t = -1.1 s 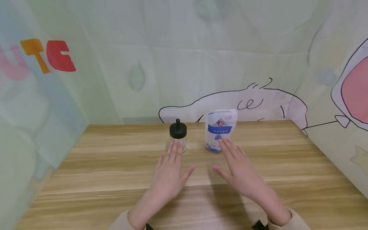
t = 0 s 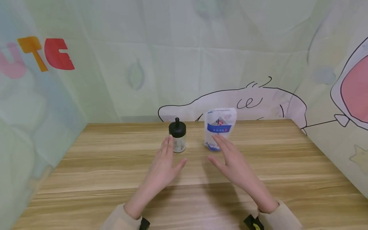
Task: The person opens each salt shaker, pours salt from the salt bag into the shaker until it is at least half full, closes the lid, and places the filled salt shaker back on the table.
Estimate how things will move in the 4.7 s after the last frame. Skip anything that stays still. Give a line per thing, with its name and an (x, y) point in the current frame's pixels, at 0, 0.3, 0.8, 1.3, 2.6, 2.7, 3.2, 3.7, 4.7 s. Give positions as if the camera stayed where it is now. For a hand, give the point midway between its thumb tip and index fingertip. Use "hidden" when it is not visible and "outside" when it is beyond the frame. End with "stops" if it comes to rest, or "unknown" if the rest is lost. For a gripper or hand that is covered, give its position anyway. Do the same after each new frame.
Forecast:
left hand: (172, 147) (171, 145) (169, 142) (167, 140) (165, 138) (165, 138) (163, 135) stops
right hand: (203, 145) (202, 144) (199, 144) (197, 143) (193, 138) (193, 137) (191, 136) (189, 135) (188, 132)

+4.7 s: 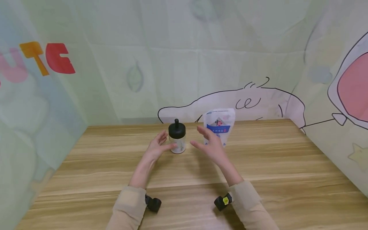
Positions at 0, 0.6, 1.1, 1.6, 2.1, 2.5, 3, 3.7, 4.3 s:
right hand: (187, 133) (186, 132) (184, 129) (178, 130) (176, 129) (175, 128) (172, 128) stops

